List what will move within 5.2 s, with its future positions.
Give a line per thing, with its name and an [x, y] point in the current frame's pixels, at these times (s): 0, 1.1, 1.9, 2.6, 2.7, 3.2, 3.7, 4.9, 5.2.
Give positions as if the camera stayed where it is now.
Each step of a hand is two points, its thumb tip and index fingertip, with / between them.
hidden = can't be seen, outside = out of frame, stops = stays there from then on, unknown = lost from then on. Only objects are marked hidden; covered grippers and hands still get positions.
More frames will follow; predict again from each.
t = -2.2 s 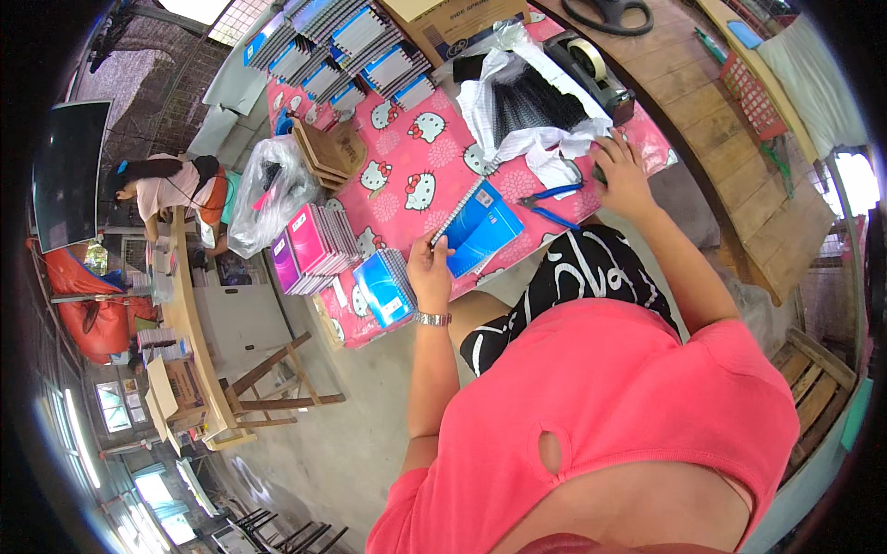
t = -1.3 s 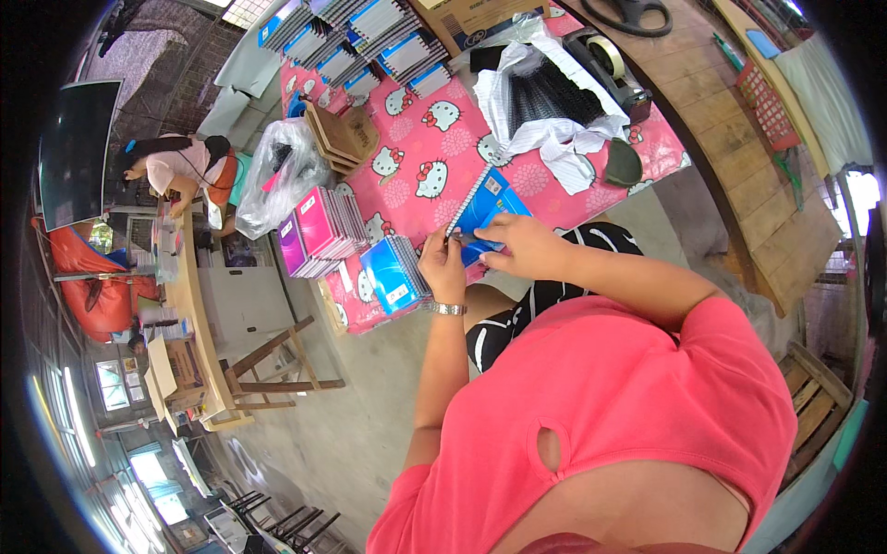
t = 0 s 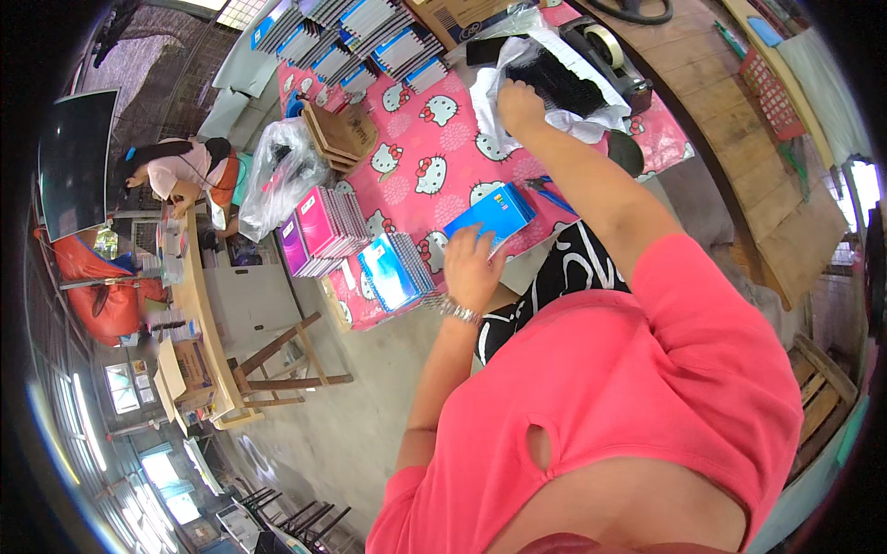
dark green pad: [625, 154] [625, 154] [625, 154] [622, 165] [621, 166] [504, 197] [520, 203] [494, 187] [615, 164]
blue spiral notebook: [491, 219] [503, 212] [504, 212] [503, 213] [507, 211] [499, 222] [498, 225] [489, 226] [487, 219]
left hand: [490, 250]/[484, 231] [505, 203]/[484, 201] [514, 209]/[493, 204] [501, 224]/[494, 210] [500, 222]/[490, 206] [498, 227]/[485, 211] [500, 227]/[485, 210] [474, 220]/[460, 208] [462, 221]/[454, 214]
right hand: [507, 98]/[511, 93] [518, 196]/[506, 188] [529, 204]/[520, 196] [590, 178]/[590, 165] [616, 178]/[614, 162] [508, 193]/[506, 194] [522, 208]/[506, 207] [485, 200]/[485, 196] [605, 180]/[607, 157]

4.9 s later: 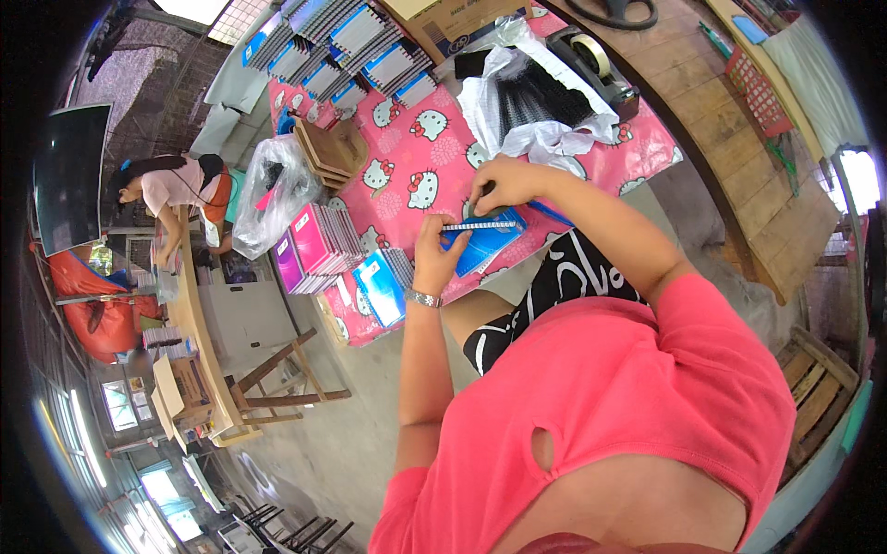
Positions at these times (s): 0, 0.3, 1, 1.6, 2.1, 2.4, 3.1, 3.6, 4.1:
blue-handled pliers: [546, 211] [546, 211] [485, 242] [504, 223] [548, 200] stops
dark green pad: [484, 202] [602, 172] [611, 166] stops
blue spiral notebook: [481, 240] [478, 233] [470, 225] [417, 233] [382, 281] [381, 287] stops
left hand: [465, 234]/[451, 223] [454, 236]/[446, 229] [449, 243]/[444, 236] [404, 259]/[397, 249] [372, 276]/[357, 258] [381, 292]/[365, 276] [484, 248]/[485, 232] [484, 229]/[478, 219] [485, 225]/[480, 213]
right hand: [475, 214]/[476, 210] [594, 189]/[594, 165] [504, 253]/[494, 218] [510, 239]/[504, 213] [508, 115]/[517, 103] [500, 117]/[511, 106] [524, 130]/[514, 126] [514, 216]/[499, 212] [521, 200]/[496, 199]

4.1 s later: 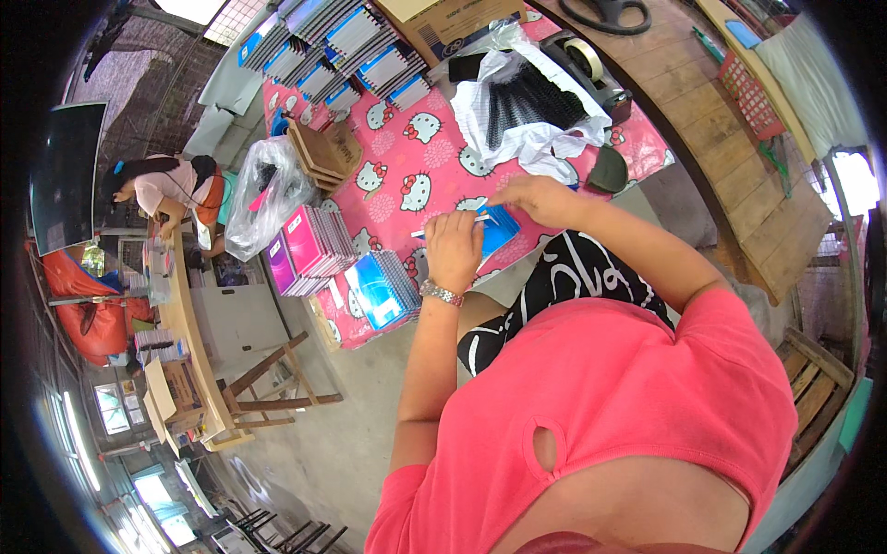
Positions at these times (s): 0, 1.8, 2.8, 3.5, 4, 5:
blue-handled pliers: [540, 203] [540, 203] [540, 203] [521, 205] [459, 251] [525, 203]
dark green pad: [607, 170] [499, 204] [560, 171] [580, 171] stops
blue spiral notebook: [486, 230] [485, 236] [479, 235] [474, 229] [471, 220] [372, 291]
left hand: [478, 227]/[474, 215] [488, 238]/[470, 222] [462, 232]/[451, 223] [442, 236]/[436, 229] [441, 243]/[437, 233] [375, 321]/[361, 318]
right hand: [514, 202]/[490, 201] [499, 223]/[483, 208] [556, 187]/[558, 166] [524, 220]/[528, 189] [474, 265]/[462, 237] [495, 109]/[507, 95]

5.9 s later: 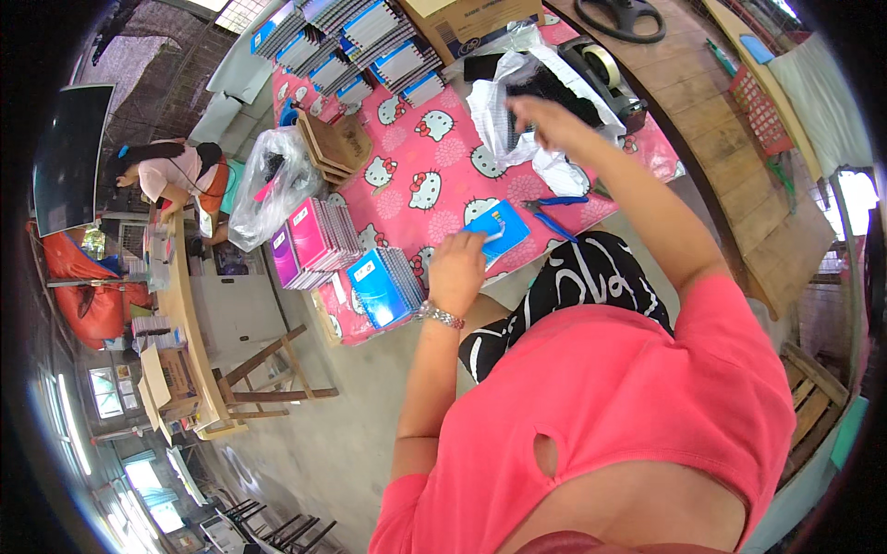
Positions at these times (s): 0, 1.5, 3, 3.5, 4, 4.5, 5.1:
dark green pad: [603, 186] [603, 186] [534, 214] [507, 223] [501, 216] [490, 214] [603, 171]
left hand: [483, 253]/[485, 237] [489, 232]/[482, 224] [503, 245]/[486, 230] [503, 244]/[481, 227] [501, 244]/[478, 227] [483, 241]/[469, 229] [458, 240]/[450, 232]
right hand: [520, 115]/[506, 111] [512, 218]/[500, 210] [536, 215]/[518, 204] [514, 227]/[494, 223] [506, 227]/[492, 219] [494, 219]/[483, 221] [604, 195]/[603, 173]

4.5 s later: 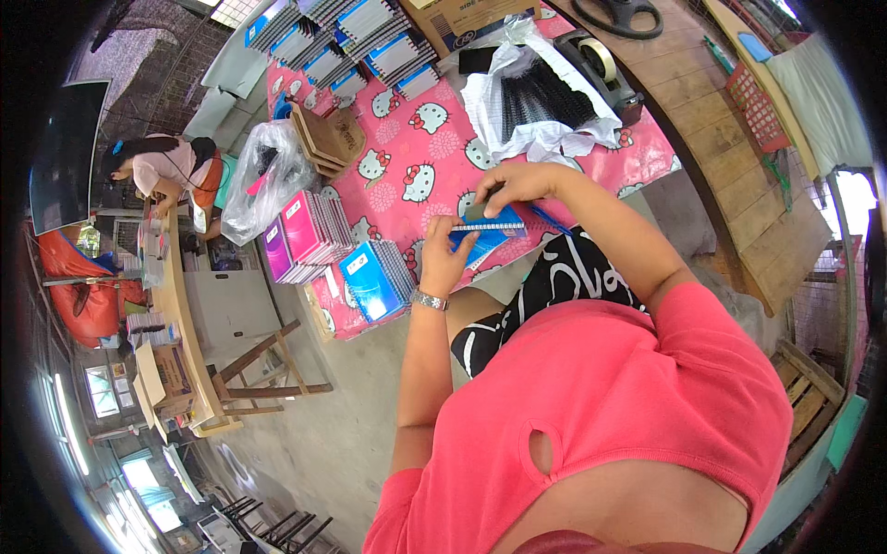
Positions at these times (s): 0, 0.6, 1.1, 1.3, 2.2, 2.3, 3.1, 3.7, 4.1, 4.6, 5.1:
blue-handled pliers: [545, 216] [545, 216] [541, 208] [542, 187] [454, 266] [458, 265] [539, 217] stops
dark green pad: [480, 206] [596, 163] [601, 169] stops
blue spiral notebook: [482, 235] [480, 226] [482, 228] [481, 227] [477, 220] [480, 220] [371, 279] stops
left hand: [475, 236]/[460, 224] [450, 235]/[442, 226] [455, 233]/[447, 227] [450, 234]/[442, 229] [453, 237]/[446, 231] [449, 237]/[444, 229] [347, 261]/[338, 248] [362, 291]/[344, 277] [490, 254]/[488, 237] [477, 223]/[471, 213] [488, 230]/[478, 221]
right hand: [485, 213]/[475, 215] [597, 189]/[596, 167] [560, 219]/[550, 184] [555, 202]/[555, 157] [492, 272]/[472, 242] [484, 274]/[472, 245] [514, 109]/[520, 97] [523, 86]/[524, 81] [502, 143]/[490, 143] [505, 213]/[490, 203] [515, 219]/[497, 216]

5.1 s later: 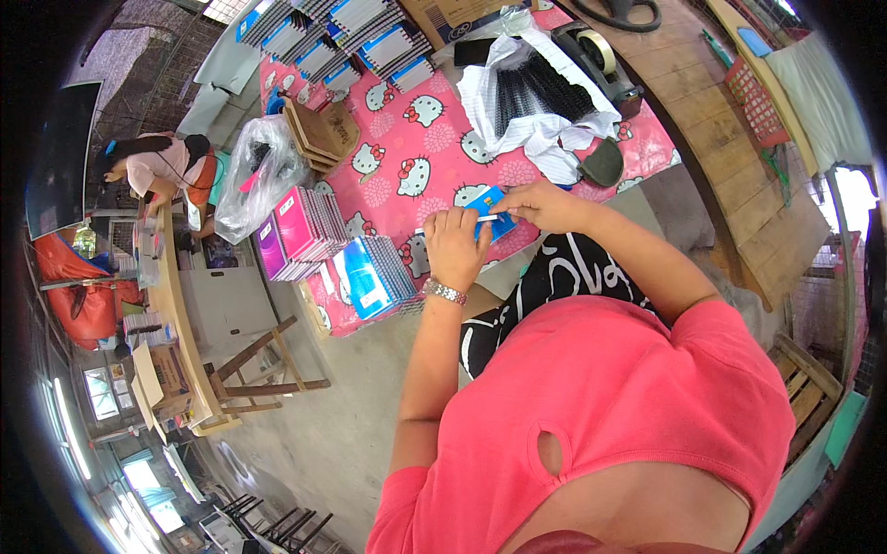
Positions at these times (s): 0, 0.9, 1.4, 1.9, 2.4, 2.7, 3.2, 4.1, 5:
blue-handled pliers: [538, 214] [538, 214] [538, 214] [538, 214] [538, 214] [538, 214] [538, 214] [465, 245] [532, 197]
dark green pad: [601, 165] [592, 164] [515, 203] [498, 205] [473, 210] [480, 191] [598, 150] stops
blue spiral notebook: [485, 220] [488, 215] [483, 222] [481, 227] [476, 232] [479, 227] [478, 218] [477, 204] [315, 282]
left hand: [484, 225]/[474, 216] [494, 231]/[488, 216] [494, 231]/[478, 218] [493, 233]/[473, 213] [465, 227]/[448, 214] [466, 225]/[453, 215] [447, 231]/[442, 222] [452, 237]/[448, 225] [287, 309]/[279, 296]
right hand: [512, 213]/[493, 211] [587, 169]/[595, 152] [522, 221]/[495, 210] [516, 222]/[489, 209] [493, 217]/[470, 211] [490, 208]/[475, 195] [560, 197]/[559, 169] [488, 265]/[474, 228] [536, 129]/[534, 112]

